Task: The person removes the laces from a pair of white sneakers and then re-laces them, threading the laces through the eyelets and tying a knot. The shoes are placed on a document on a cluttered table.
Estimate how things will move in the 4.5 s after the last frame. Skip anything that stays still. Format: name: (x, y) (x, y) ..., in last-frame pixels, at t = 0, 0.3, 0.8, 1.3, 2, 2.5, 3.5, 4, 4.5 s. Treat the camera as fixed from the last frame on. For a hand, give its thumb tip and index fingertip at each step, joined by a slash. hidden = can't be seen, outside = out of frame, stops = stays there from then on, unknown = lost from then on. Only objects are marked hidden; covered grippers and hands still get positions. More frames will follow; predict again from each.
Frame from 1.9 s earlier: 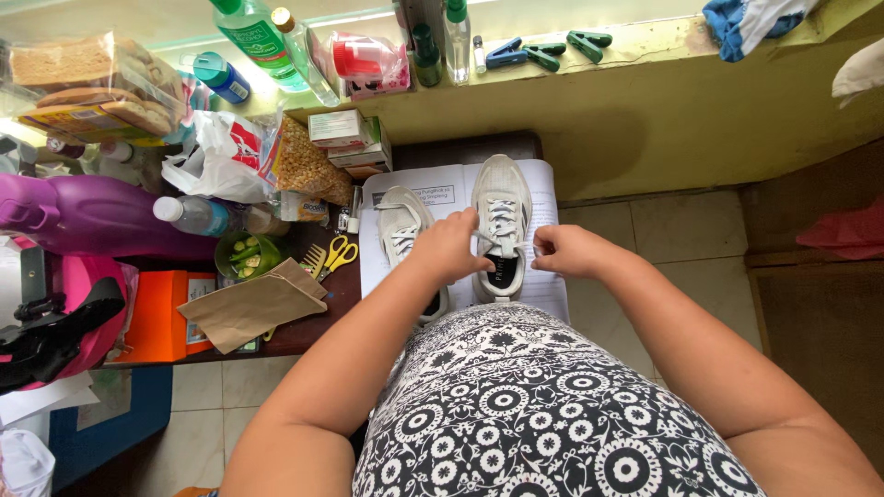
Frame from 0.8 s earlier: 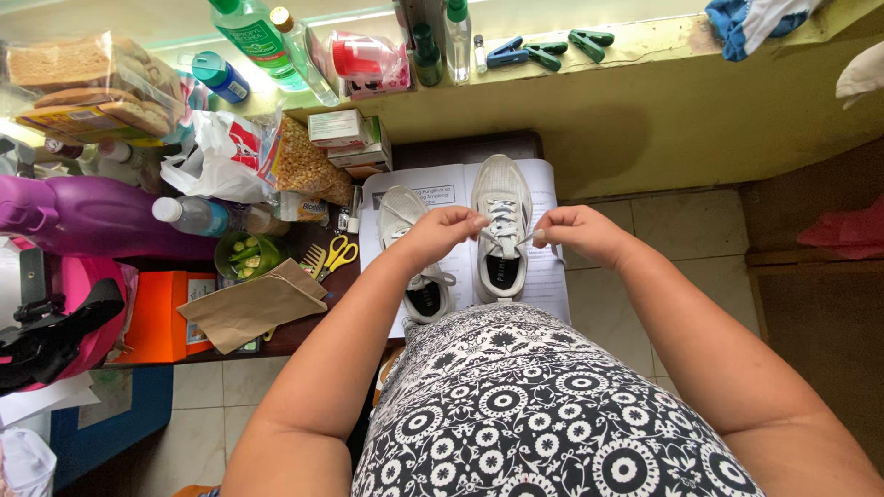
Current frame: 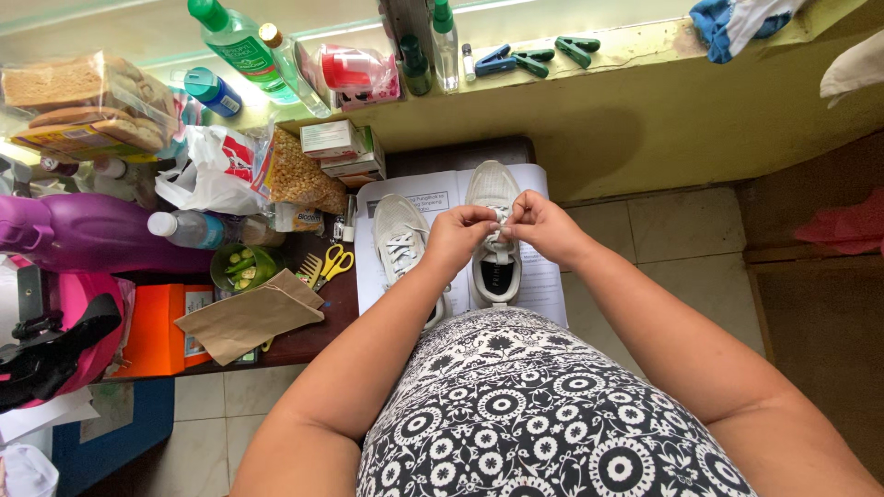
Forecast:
white shoelace: (499, 232) (497, 234) (494, 241) (502, 249) (501, 247) (500, 248) (499, 250) (501, 252) (505, 236)
left hand: (492, 224)/(493, 217) (492, 231)/(489, 228) (477, 235)/(489, 238) (471, 241)/(468, 236) (459, 232)/(457, 229) (440, 225)/(441, 221) (428, 228)/(430, 231) (426, 235)/(428, 238) (497, 239)/(499, 234)
right hand: (505, 229)/(513, 219) (517, 245)/(507, 243) (514, 251)/(517, 246) (559, 268)/(564, 270) (557, 256)/(572, 258) (537, 262)/(537, 273) (549, 278)/(553, 288) (553, 276)/(554, 282) (531, 232)/(520, 218)

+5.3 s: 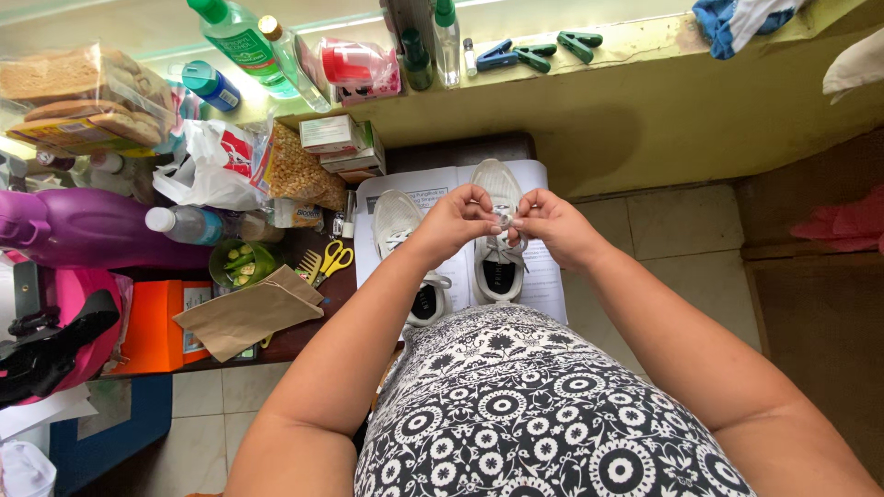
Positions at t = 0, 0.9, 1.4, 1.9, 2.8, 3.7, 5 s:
white shoelace: (503, 232) (494, 241) (495, 239) (495, 240) (504, 252) (499, 243) (507, 244)
left hand: (496, 228)/(493, 214) (494, 239)/(492, 244) (462, 214)/(461, 196) (477, 230)/(487, 213) (501, 251)/(501, 243) (475, 232)/(478, 234) (476, 215)/(482, 214)
right hand: (518, 221)/(522, 214) (502, 254)/(506, 243) (537, 249)/(539, 246) (512, 229)/(512, 225) (512, 253)/(518, 249) (516, 257)/(522, 252) (560, 208)/(562, 216)

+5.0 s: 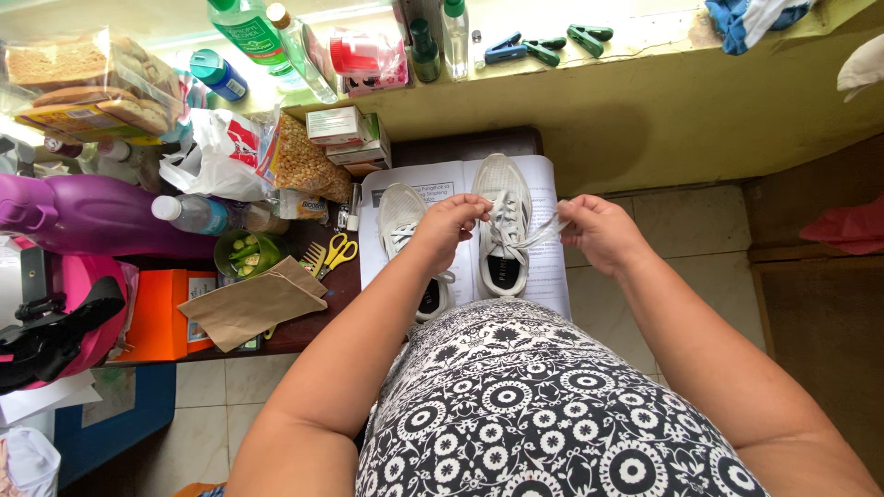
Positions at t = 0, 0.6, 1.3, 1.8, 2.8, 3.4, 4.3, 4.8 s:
left hand: (481, 209)/(487, 208) (473, 216)/(463, 217) (490, 238)/(486, 238) (508, 225)/(504, 228) (500, 215)/(500, 217) (498, 232)/(500, 218) (491, 207)/(487, 220) (503, 234)/(504, 214)
right hand: (566, 204)/(567, 212) (552, 212)/(548, 217) (555, 215)/(565, 231) (537, 215)/(528, 211) (525, 238)/(516, 234) (534, 223)/(530, 219) (541, 210)/(533, 205) (530, 222)/(521, 212)

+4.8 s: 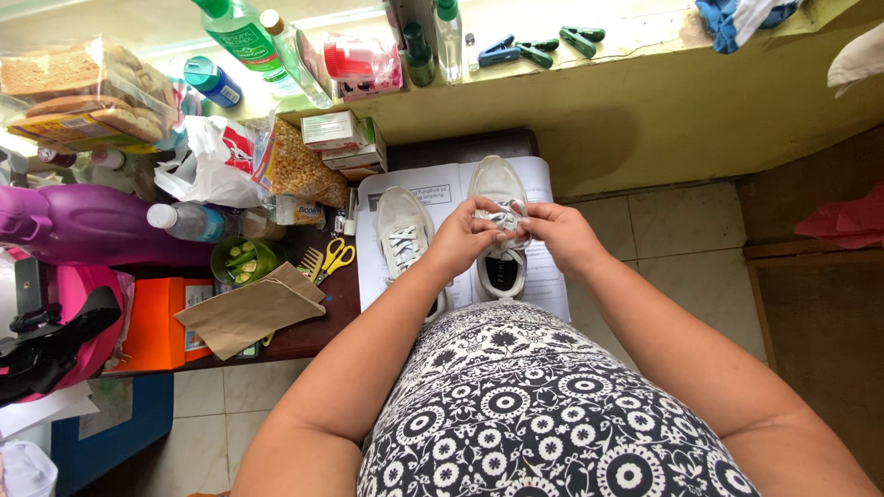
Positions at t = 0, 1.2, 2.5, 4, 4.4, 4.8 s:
white shoelace: (405, 248) (405, 248) (405, 248) (398, 267) (406, 264) (404, 274)
white sneaker: (406, 247) (406, 247) (406, 247) (404, 257) (412, 264) (410, 263)
left hand: (499, 233)/(499, 213) (495, 230)/(498, 234) (487, 213)/(488, 210) (394, 274)/(390, 271) (415, 246)/(412, 242) (372, 295)/(383, 286)
right hand: (525, 220)/(516, 210) (509, 240)/(510, 235) (520, 249)/(526, 250) (435, 282)/(426, 266) (422, 273)/(419, 265) (431, 274)/(423, 260)

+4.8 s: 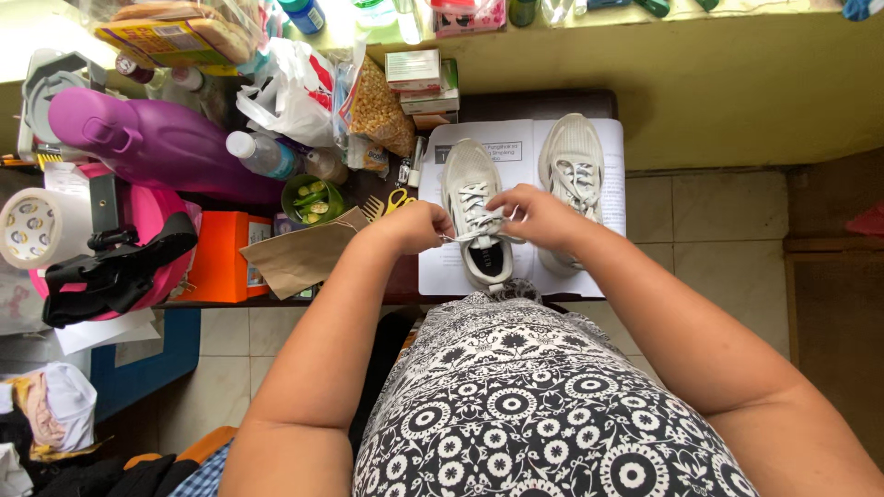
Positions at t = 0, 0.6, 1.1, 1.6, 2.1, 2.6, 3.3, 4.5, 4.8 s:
white shoelace: (479, 225) (496, 193) stops
white sneaker: (478, 217) (478, 211) (484, 196) (495, 183) stops
left hand: (436, 245)/(446, 237) (431, 231)/(438, 222) (476, 227)/(457, 171) (572, 218)/(576, 191) (574, 218)/(568, 205) (566, 215)/(576, 204) (563, 199)/(566, 194) (543, 214)/(550, 201) (549, 217)/(546, 214)
right hand: (502, 229)/(495, 214) (545, 258)/(540, 249) (616, 199)/(604, 184) (602, 187)/(600, 179) (636, 141)/(630, 125) (592, 220)/(599, 212) (654, 175)/(664, 155) (631, 229)/(636, 221) (650, 180)/(652, 191)

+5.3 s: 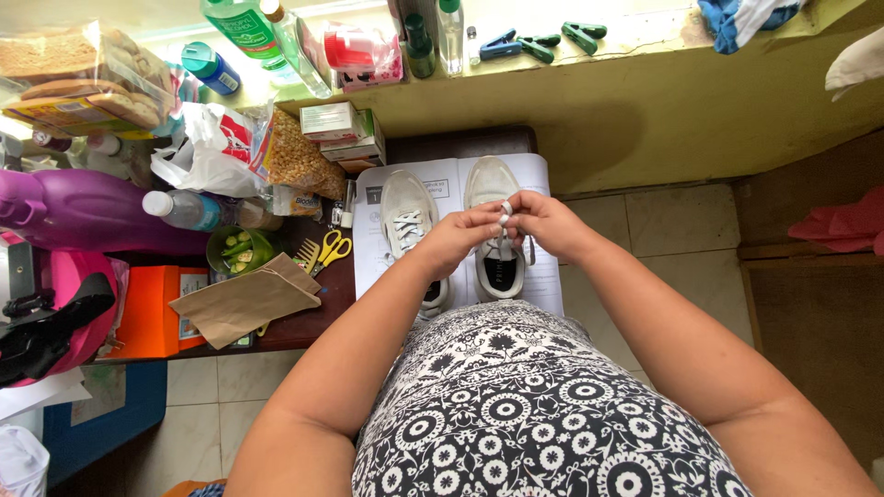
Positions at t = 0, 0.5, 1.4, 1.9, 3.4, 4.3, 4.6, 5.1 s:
left hand: (499, 228)/(514, 220) (498, 222)/(490, 220) (492, 237)/(491, 234) (477, 240)/(478, 235) (459, 232)/(461, 233) (479, 198)/(477, 208) (490, 217)/(492, 199) (478, 208)/(477, 207)
right hand: (507, 219)/(504, 217) (523, 240)/(516, 238) (533, 217)/(533, 213) (543, 211)/(543, 217) (577, 241)/(572, 244) (551, 235)/(538, 216) (525, 210)/(518, 192) (515, 263)/(499, 261)

